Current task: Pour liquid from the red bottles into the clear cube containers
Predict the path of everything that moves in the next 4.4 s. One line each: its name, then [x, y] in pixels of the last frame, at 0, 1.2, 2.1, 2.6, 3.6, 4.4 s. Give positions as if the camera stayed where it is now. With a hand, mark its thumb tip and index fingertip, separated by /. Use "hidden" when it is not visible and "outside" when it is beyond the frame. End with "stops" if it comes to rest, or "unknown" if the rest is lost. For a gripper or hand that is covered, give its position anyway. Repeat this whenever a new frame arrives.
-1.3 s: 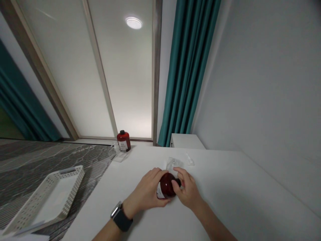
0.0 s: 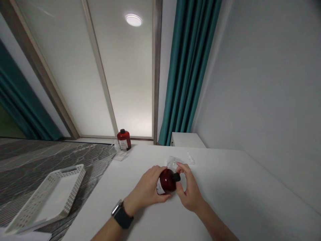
red bottle with white label: [166, 182] [165, 181] [166, 181] [164, 178] [157, 172] [157, 172]
black bottle cap: [178, 177] [179, 175] [179, 176] [183, 170] [189, 169] hidden
left hand: [166, 195]/[169, 171] [166, 194]/[169, 170] [166, 194]/[169, 169] [164, 191]/[166, 167] [161, 180]/[159, 161] [161, 180]/[159, 160]
right hand: [178, 180]/[177, 164] [177, 178]/[175, 174] [176, 177]/[172, 174] [183, 171]/[178, 167] [187, 170]/[184, 165] [174, 171]/[176, 162]

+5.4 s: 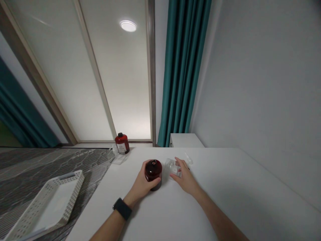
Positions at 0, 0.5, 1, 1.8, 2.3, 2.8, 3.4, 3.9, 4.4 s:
clear cube container: [174, 168] [170, 172] [171, 174] [171, 179] [171, 179] [171, 178] [171, 178] [171, 178] [173, 175]
left hand: [159, 178]/[154, 162] [158, 177]/[153, 160] [159, 180]/[154, 161] [158, 185]/[157, 163] [154, 183]/[157, 162] stops
right hand: [172, 174]/[174, 158] [167, 180]/[171, 161] [165, 182]/[172, 161] [166, 190]/[166, 169] [165, 188]/[167, 165] [165, 189]/[166, 165] [164, 189]/[166, 168] [164, 188]/[166, 168] [166, 184]/[168, 162]

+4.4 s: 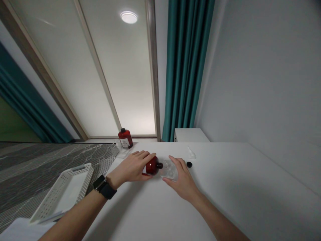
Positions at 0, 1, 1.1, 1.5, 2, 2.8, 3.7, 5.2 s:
clear cube container: [170, 170] [173, 176] [173, 174] [171, 172] stops
right hand: [166, 178]/[168, 156] [172, 181]/[171, 159] [169, 181]/[171, 159] [166, 181]/[167, 162] [165, 182]/[166, 162] [164, 181]/[166, 164] [164, 180]/[168, 163] [165, 179]/[168, 162]

